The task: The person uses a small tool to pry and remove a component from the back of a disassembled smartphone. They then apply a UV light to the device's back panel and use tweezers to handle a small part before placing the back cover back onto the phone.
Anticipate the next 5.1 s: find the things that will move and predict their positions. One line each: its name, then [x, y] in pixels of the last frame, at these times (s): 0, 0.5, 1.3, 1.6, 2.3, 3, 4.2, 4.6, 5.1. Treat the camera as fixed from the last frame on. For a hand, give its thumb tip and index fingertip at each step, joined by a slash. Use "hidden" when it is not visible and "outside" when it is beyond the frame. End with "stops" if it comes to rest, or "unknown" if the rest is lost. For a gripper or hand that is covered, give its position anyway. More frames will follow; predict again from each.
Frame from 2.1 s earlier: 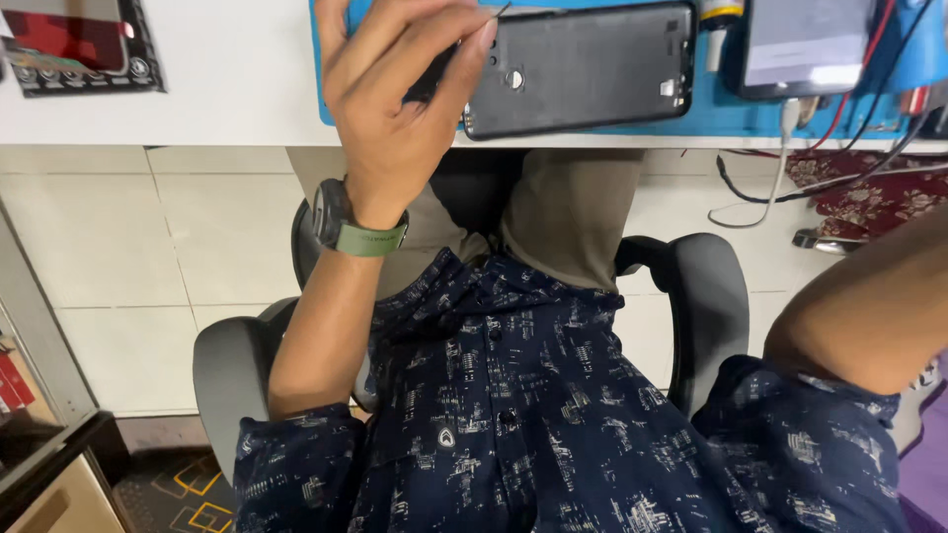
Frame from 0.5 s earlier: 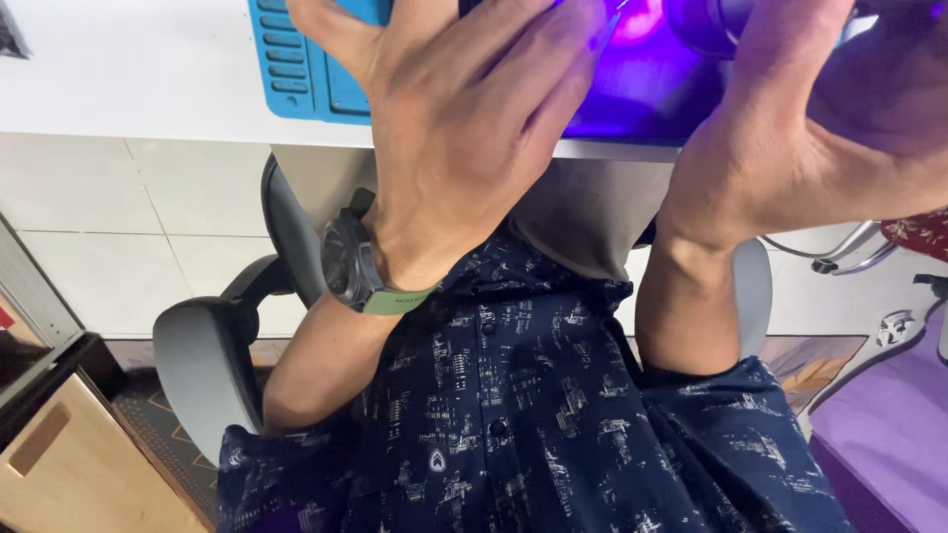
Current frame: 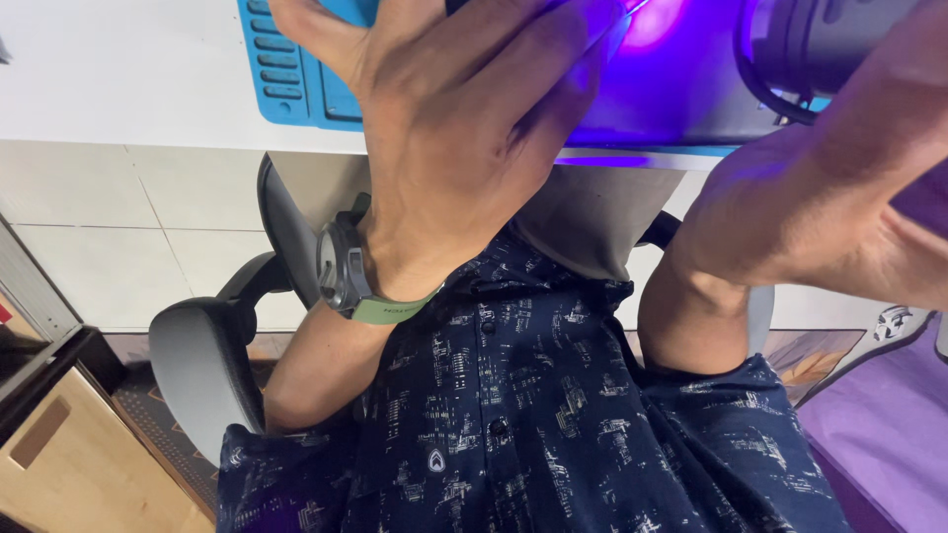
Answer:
grey UV lamp: [844, 41] [885, 62] [846, 57] [842, 76] [884, 81] [892, 92] [790, 96] [699, 122] [704, 147]
small thin metal strip: [638, 6] [676, 54] [628, 58] [627, 67] [644, 82] [634, 101] [588, 118] [554, 136] [555, 146]
left hand: [561, 32]/[586, 40] [615, 72]/[625, 70] [577, 40]/[605, 87] [584, 45]/[604, 103] [611, 71]/[646, 88] [597, 77]/[611, 124] [540, 101]/[562, 147] [513, 134]/[531, 161] [522, 142]/[532, 163]
right hand: [875, 220]/[845, 137] [933, 116]/[929, 146] [839, 83]/outside [822, 151]/[910, 176] [923, 176]/outside [929, 234]/outside [785, 132]/outside [708, 148]/[829, 83] [704, 154]/[818, 105]

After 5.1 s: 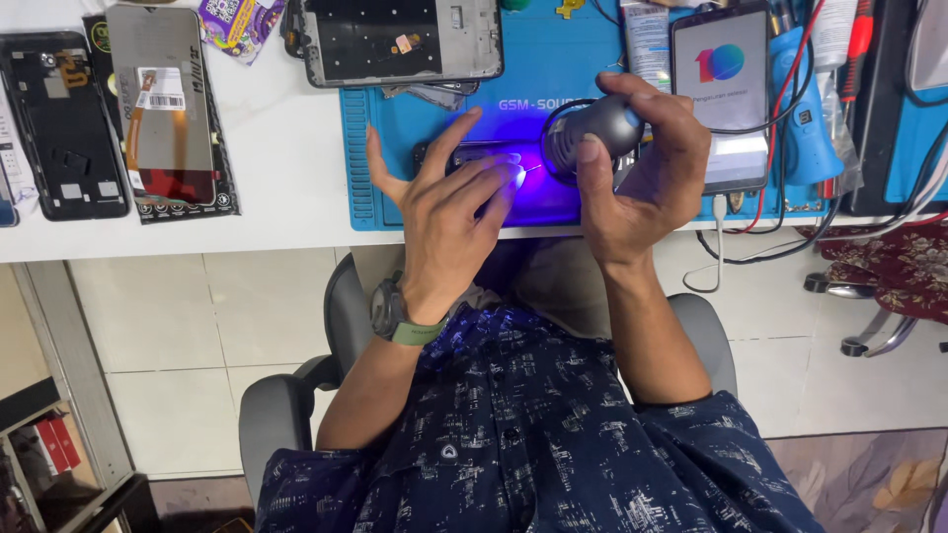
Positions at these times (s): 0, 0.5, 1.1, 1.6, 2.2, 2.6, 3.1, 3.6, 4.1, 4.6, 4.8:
grey UV lamp: [594, 132] [597, 134] [595, 139] [591, 141] [600, 151] [591, 140] [590, 150] [601, 153] [620, 156] [623, 156] [611, 166]
small thin metal strip: [533, 169] [531, 166] [529, 168] [530, 167] [531, 166] [529, 166] [529, 166] [539, 168] [548, 172] stops
left hand: [512, 167]/[521, 182] [510, 168]/[521, 184] [510, 167]/[518, 185] [506, 169]/[518, 188] [510, 171]/[521, 181] [509, 169]/[518, 185] [507, 169]/[518, 184] [517, 171]/[531, 179] [529, 173]/[538, 186] [530, 173]/[541, 180] [527, 176]/[541, 176]
right hand: [596, 136]/[639, 103] [597, 144]/[644, 112] [585, 145]/[635, 120] [582, 154]/[631, 129] [598, 159]/[654, 128] [587, 149]/[639, 120] [583, 150]/[631, 129] [597, 159]/[649, 136] [620, 163]/[679, 141] [629, 162]/[686, 142] [609, 175]/[671, 154]

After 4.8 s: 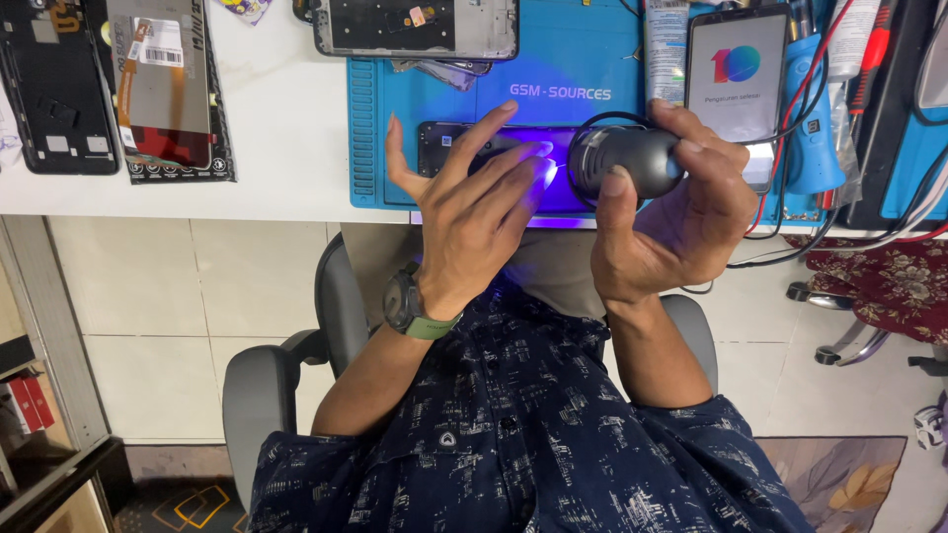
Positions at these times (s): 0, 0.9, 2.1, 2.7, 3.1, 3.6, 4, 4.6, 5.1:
grey UV lamp: [628, 161] [637, 154] [610, 140] [590, 145] [588, 144] [587, 145] [585, 144] [592, 141] [609, 140]
left hand: [538, 165]/[552, 166] [541, 162]/[551, 172] [523, 173]/[531, 173] [584, 283]/[567, 217] [587, 282]/[571, 222] [589, 285]/[571, 227] [589, 285]/[573, 222] [588, 284]/[569, 225] [537, 205]/[549, 200]
right hand: [625, 170]/[690, 154] [626, 154]/[686, 147] [599, 141]/[648, 128] [576, 150]/[629, 143] [575, 149]/[625, 147] [575, 150]/[623, 146] [574, 147]/[621, 145] [586, 142]/[634, 137] [607, 141]/[656, 138]

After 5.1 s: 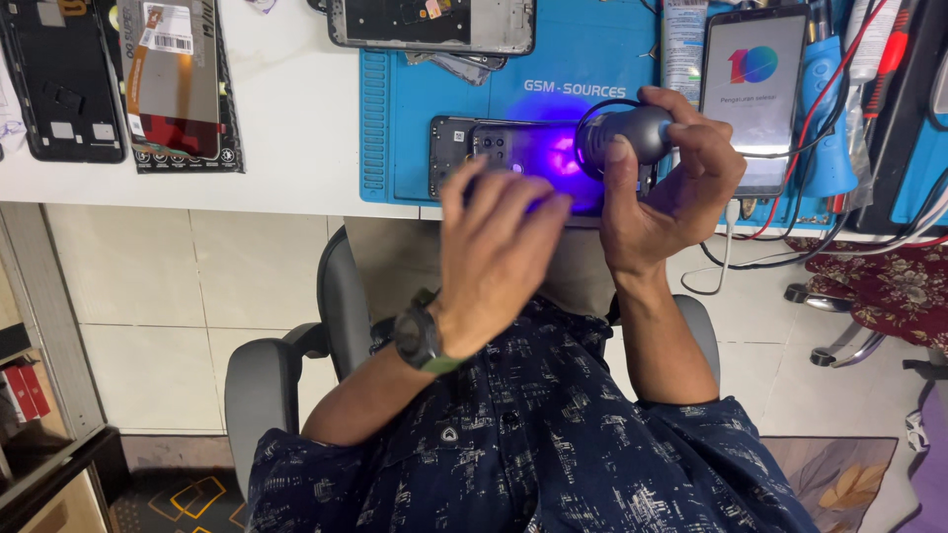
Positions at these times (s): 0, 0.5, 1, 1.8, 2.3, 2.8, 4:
grey UV lamp: [628, 138] [633, 137] [647, 141] [655, 147] [648, 147] [645, 149] [644, 153]
small thin metal strip: hidden [568, 143] [570, 150] [576, 157] [573, 156] [571, 163] [568, 167]
left hand: [550, 202]/[563, 197] [512, 147]/[547, 139] [516, 143]/[547, 149] [515, 145]/[556, 154] [514, 146]/[554, 155] [535, 142]/[553, 158] [516, 155]/[554, 155]
right hand: [625, 138]/[676, 136] [629, 137]/[680, 136] [657, 146]/[714, 140] [657, 154]/[721, 150] [651, 151]/[713, 148] [650, 154]/[710, 147] [641, 157]/[710, 155]

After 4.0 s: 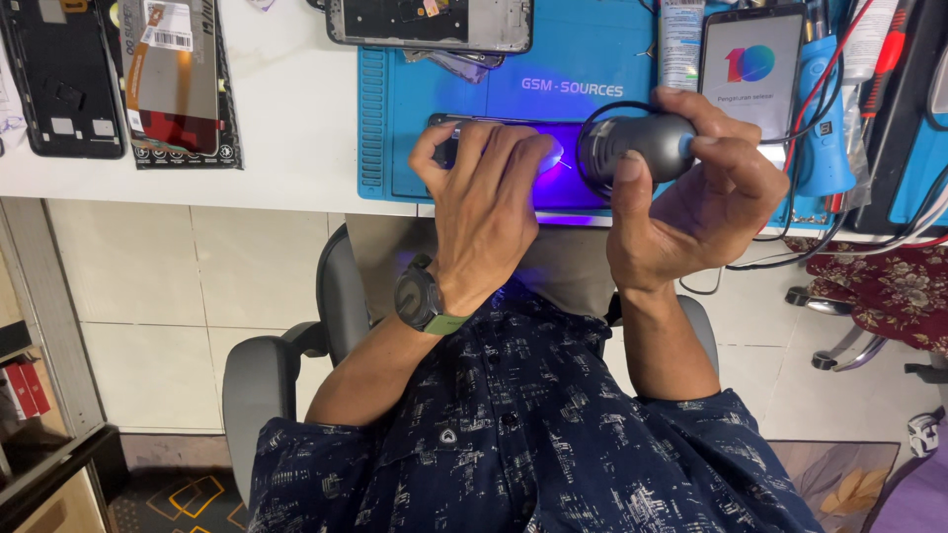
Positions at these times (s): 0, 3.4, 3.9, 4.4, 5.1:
small thin metal strip: [564, 164] [552, 166] [563, 179] [625, 281] [753, 258]
left hand: [513, 153]/[550, 153] [523, 166]/[538, 162] [533, 174]/[548, 173] [599, 289]/[598, 270] [694, 280]/[703, 258]
right hand: [636, 154]/[705, 151] outside/[914, 50] [572, 188]/[583, 177] [639, 277]/[654, 262] [791, 254]/[784, 225]

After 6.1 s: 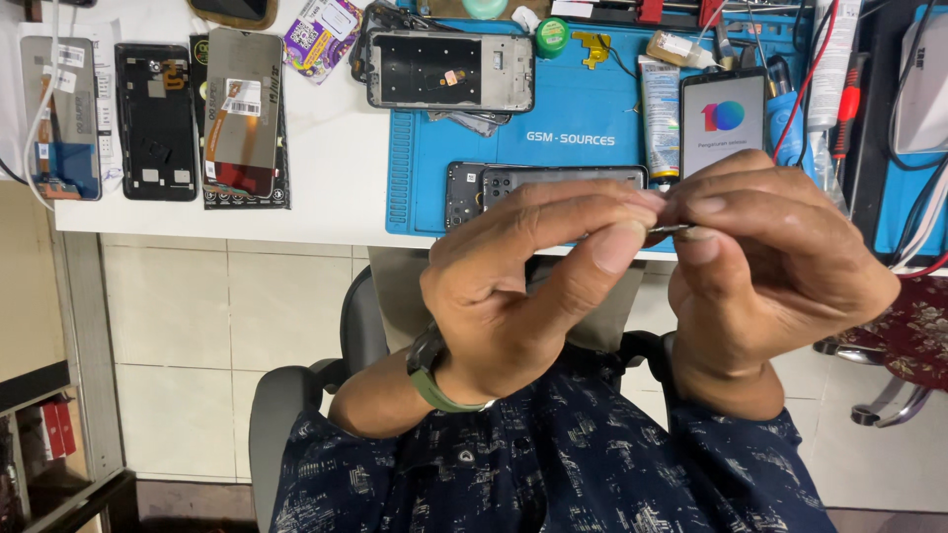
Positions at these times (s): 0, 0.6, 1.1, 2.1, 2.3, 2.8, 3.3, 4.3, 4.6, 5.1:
small thin metal strip: [668, 228] [652, 215] [653, 219] [656, 295] [649, 294] [571, 244] [568, 233] [477, 190] [480, 196] [506, 199]
dark grey phone back cover: [563, 176] [563, 176] [563, 176] [563, 176] [563, 176] [563, 176] [563, 176] [563, 176] [563, 176] [634, 215]
left hand: [626, 239]/[633, 219] [625, 229]/[627, 209] [626, 234]/[634, 211] [625, 305]/[635, 281] [624, 302]/[632, 282] [553, 244]/[558, 240] [555, 237]/[552, 222] [457, 203]/[467, 200] [462, 210]/[467, 206] [487, 210]/[494, 207]
right hand: [699, 226]/[700, 209] [662, 218]/[678, 204] [666, 221]/[682, 207] [677, 293]/[687, 280] [670, 295]/[679, 281] [582, 246]/[585, 236] [581, 233]/[582, 230] [766, 233]/[768, 211] [772, 207]/[781, 187] [758, 187]/[796, 182]

